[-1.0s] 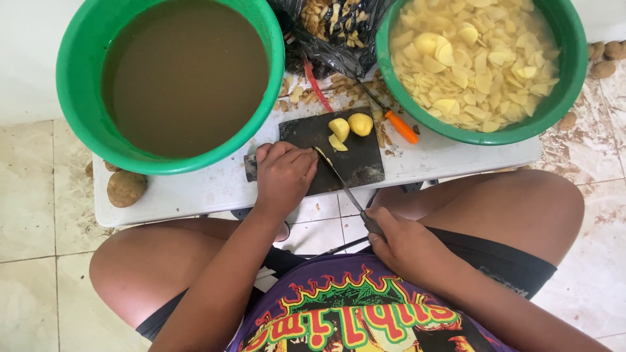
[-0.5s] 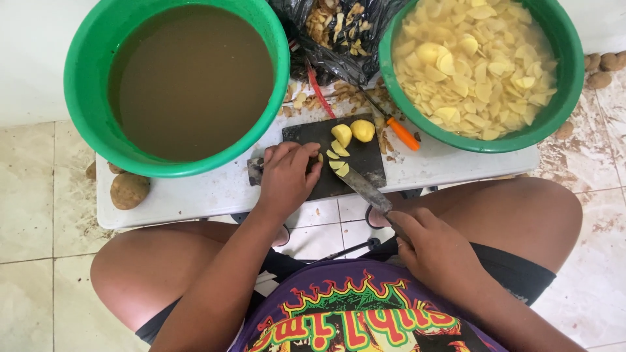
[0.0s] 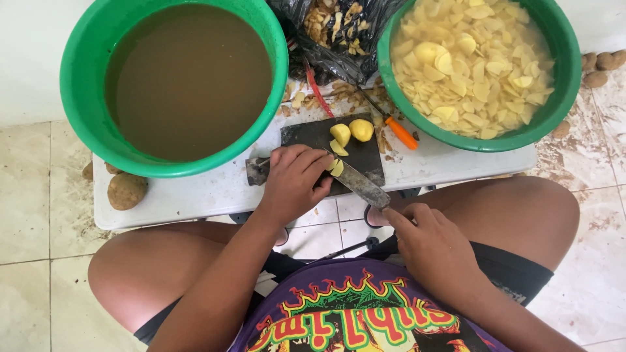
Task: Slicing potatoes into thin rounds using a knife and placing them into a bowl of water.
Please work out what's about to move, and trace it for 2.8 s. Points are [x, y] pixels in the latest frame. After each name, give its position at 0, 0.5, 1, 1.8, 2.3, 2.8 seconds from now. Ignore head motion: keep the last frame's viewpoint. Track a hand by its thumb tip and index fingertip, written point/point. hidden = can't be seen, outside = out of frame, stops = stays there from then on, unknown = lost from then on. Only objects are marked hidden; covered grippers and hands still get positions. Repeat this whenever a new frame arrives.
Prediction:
large kitchen knife: [369, 191] [366, 191] [379, 181] [375, 185] [379, 184] [367, 192]
bunch of thin potato slices: [335, 167] [331, 166] [327, 165] [319, 163] stops
single thin potato slice: [338, 148] [338, 148] [335, 149] [333, 154] [331, 153] [331, 161]
left hand: [325, 175]/[331, 162] [326, 180]/[338, 171] [319, 164]/[325, 162] [309, 169]/[316, 160] [308, 174]/[313, 162] [315, 167]/[315, 160]
right hand: [407, 234]/[388, 216] [402, 233]/[377, 218] [414, 232]/[403, 202] [412, 226]/[405, 199] [409, 225]/[402, 197] [398, 220]/[387, 201]

